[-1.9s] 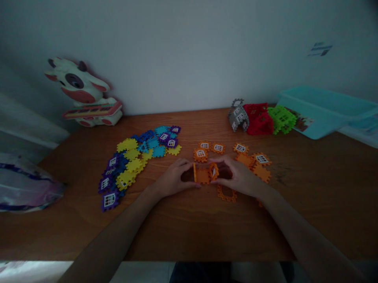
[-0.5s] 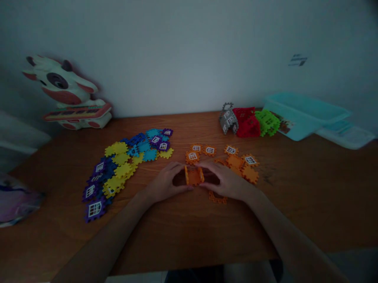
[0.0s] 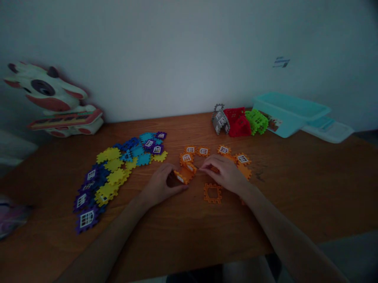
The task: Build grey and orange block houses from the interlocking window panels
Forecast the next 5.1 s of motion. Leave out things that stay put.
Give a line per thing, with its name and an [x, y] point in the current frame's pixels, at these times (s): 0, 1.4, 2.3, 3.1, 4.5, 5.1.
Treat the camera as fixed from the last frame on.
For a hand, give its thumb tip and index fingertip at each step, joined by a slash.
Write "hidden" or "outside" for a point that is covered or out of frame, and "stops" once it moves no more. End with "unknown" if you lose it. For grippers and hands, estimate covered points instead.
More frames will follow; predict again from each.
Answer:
orange block house assembly: [185, 173] [185, 178] [182, 172] [178, 170] [177, 173] [181, 177]
orange open frame panel: hidden [209, 168] [223, 155] [199, 165] [190, 174] [195, 184]
left hand: [186, 186]/[179, 174] [190, 189]/[189, 185] [188, 180]/[186, 179] [185, 175]/[185, 171] [184, 179]/[185, 178] [187, 187]/[187, 183]
right hand: [201, 169]/[201, 169] [203, 169]/[199, 162] [222, 142]/[211, 152] [202, 161]/[198, 163] [198, 180]/[195, 173] [211, 197]/[212, 181]

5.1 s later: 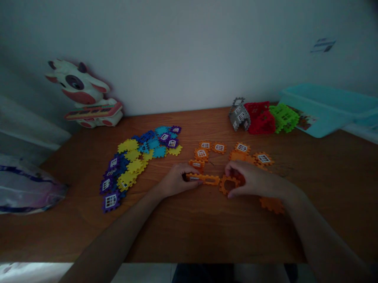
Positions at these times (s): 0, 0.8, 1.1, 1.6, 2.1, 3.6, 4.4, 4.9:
orange block house assembly: [196, 172] [195, 174] [197, 176] [195, 179] [194, 179] [196, 180] [194, 182] [194, 183]
orange open frame panel: [210, 180] [211, 182] [213, 182] [213, 187] [211, 186] [212, 187] [211, 189] [211, 191]
orange open frame panel: [229, 186] [225, 163] [222, 163] [219, 161] [216, 155] [209, 170] [209, 172] [210, 174]
left hand: [202, 182]/[201, 178] [189, 156]/[188, 155] [199, 173]/[196, 168] [200, 173]/[195, 175] [200, 174]/[199, 173] [201, 175]/[200, 174] stops
right hand: [228, 195]/[228, 179] [224, 155]/[230, 154] [222, 156]/[220, 151] [221, 157]/[218, 154] [221, 156]/[218, 153] [211, 172]/[207, 170] [207, 176]/[199, 173] [201, 177]/[198, 176]

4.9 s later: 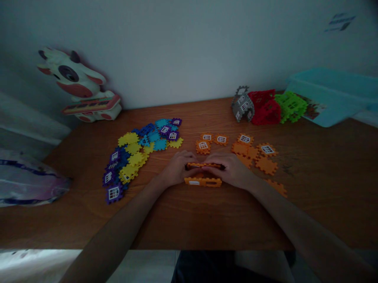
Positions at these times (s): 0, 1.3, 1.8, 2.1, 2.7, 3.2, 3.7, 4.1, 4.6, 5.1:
orange block house assembly: [196, 175] [198, 173] [207, 161] [206, 165] [203, 163] [205, 165] [207, 166] [209, 171] stops
orange open frame panel: [213, 182] [213, 183] [218, 172] [212, 178] [202, 177] [203, 178] [205, 181] [224, 185] [228, 181] [228, 181]
orange open frame panel: [211, 166] [214, 165] [223, 157] [219, 166] [215, 170] [217, 173] [220, 173] [226, 166] [223, 161] [223, 162]
left hand: [203, 170]/[202, 167] [203, 169]/[203, 163] [192, 154]/[194, 147] [197, 163]/[200, 154] [194, 154]/[195, 152] [193, 174]/[204, 159] [195, 168]/[202, 163] [204, 181]/[206, 172] [207, 183]/[209, 176] [208, 184]/[207, 181]
right hand: [203, 169]/[199, 168] [206, 167]/[202, 164] [217, 156]/[215, 153] [217, 154]/[214, 160] [223, 163]/[212, 161] [221, 165]/[205, 155] [219, 165]/[205, 156] [215, 167]/[208, 156] [213, 165]/[209, 163] [210, 166]/[206, 163]

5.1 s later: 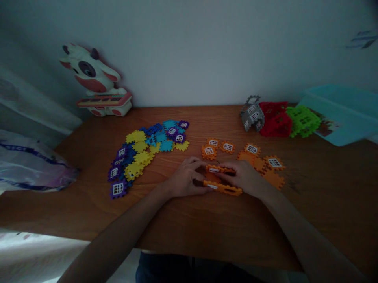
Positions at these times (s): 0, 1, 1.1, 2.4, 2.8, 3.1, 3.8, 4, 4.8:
orange block house assembly: [214, 178] [209, 174] [208, 173] [209, 172] [212, 179] [215, 173] [212, 173] [209, 171] [207, 169]
orange open frame panel: [232, 190] [224, 182] [224, 181] [220, 162] [215, 163] [209, 160] [199, 162] [196, 161] [194, 158]
orange open frame panel: [228, 170] [223, 165] [223, 165] hidden hidden [204, 173] [199, 178] [196, 175] [195, 173]
solid orange panel: [273, 180] [273, 180] [273, 180] [273, 180] [262, 173] [248, 172] [241, 168] [241, 165] [232, 172]
left hand: [211, 190]/[210, 187] [200, 190]/[204, 177] [202, 191]/[203, 180] [201, 170]/[205, 164] [194, 176]/[211, 167] [198, 180]/[211, 171] [205, 183]/[206, 179] [204, 180]/[204, 177] [202, 178]/[207, 175]
right hand: [215, 173]/[210, 169] [251, 147]/[247, 151] [260, 144]/[256, 147] [247, 153]/[238, 146] [222, 182]/[230, 172] [226, 171]/[225, 171] [222, 167]/[221, 166] [229, 163]/[224, 159] [223, 178]/[217, 171]

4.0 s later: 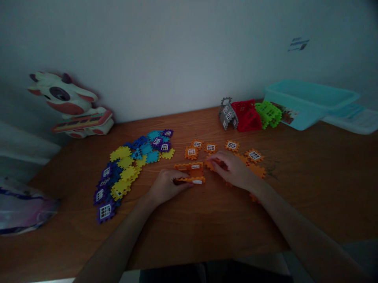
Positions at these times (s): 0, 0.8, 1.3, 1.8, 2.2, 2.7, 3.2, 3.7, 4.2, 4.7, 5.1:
orange block house assembly: [196, 174] [193, 173] [194, 172] [192, 173] [190, 171] stops
orange open frame panel: [182, 167] [179, 164] [179, 164] [178, 164] [176, 163] [177, 163] [173, 162] stops
orange open frame panel: [184, 180] [182, 179] [182, 179] [180, 178] [179, 177] stops
solid orange panel: [213, 164] [208, 171] [207, 170] [206, 174] [204, 172] [204, 173] [200, 169] stops
solid orange panel: [225, 155] [225, 155] [225, 155] [225, 155] [225, 155] [232, 156] [219, 167] [215, 167] stops
left hand: [192, 184]/[192, 181] [189, 183]/[194, 179] [189, 183]/[193, 178] [187, 182]/[189, 177] [184, 180]/[187, 175] [184, 181]/[187, 176] [183, 178]/[184, 175] stops
right hand: [212, 163]/[207, 160] [209, 178]/[203, 173] [208, 179]/[205, 180] [210, 172]/[210, 165] [230, 161]/[235, 155] [228, 159]/[233, 155] [215, 172]/[216, 166] [213, 174]/[210, 167] [211, 174]/[209, 169] [206, 172]/[203, 159] [199, 182]/[202, 161]

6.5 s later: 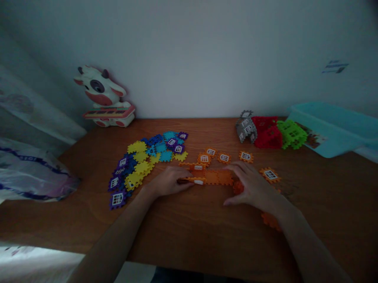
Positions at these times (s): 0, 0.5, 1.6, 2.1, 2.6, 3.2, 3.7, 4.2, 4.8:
orange block house assembly: [198, 175] [200, 176] [204, 188] [204, 188] [204, 188] [204, 188] [204, 188] [205, 192] [212, 189]
orange open frame panel: [185, 165] [190, 169] [187, 188] [187, 188] [187, 188] [187, 188] [187, 188] [184, 196] [203, 203]
orange open frame panel: [188, 179] hidden [194, 207] [194, 207] [194, 207] [194, 207] [194, 207] [192, 217] [224, 213]
solid orange panel: [225, 178] [226, 175] [225, 176] [225, 176] [225, 176] [225, 176] [225, 176] [222, 175] [213, 163]
solid orange panel: [239, 186] [248, 176] hidden [248, 169] stops
orange panel with white window: [204, 159] [204, 159] [204, 159] [204, 159] [206, 155] [197, 152] [203, 164] [201, 163] [194, 155]
orange panel with white window: [211, 152] [211, 152] [211, 152] [211, 152] [211, 152] [211, 152] [214, 145] [225, 169] [217, 162]
left hand: [192, 184]/[193, 180] [195, 185]/[200, 176] [180, 161]/[186, 162] [184, 164]/[193, 169] [191, 162]/[194, 165] [196, 147]/[202, 150] [206, 164]/[206, 163] [203, 159]/[205, 166] [194, 152]/[199, 153]
right hand: [224, 204]/[222, 171] [237, 183]/[236, 170] [226, 171]/[223, 168] [203, 164]/[201, 153] [205, 157]/[208, 146] [207, 144]/[209, 143] [210, 147]/[213, 146] [224, 167]/[224, 171] [213, 162]/[216, 163]

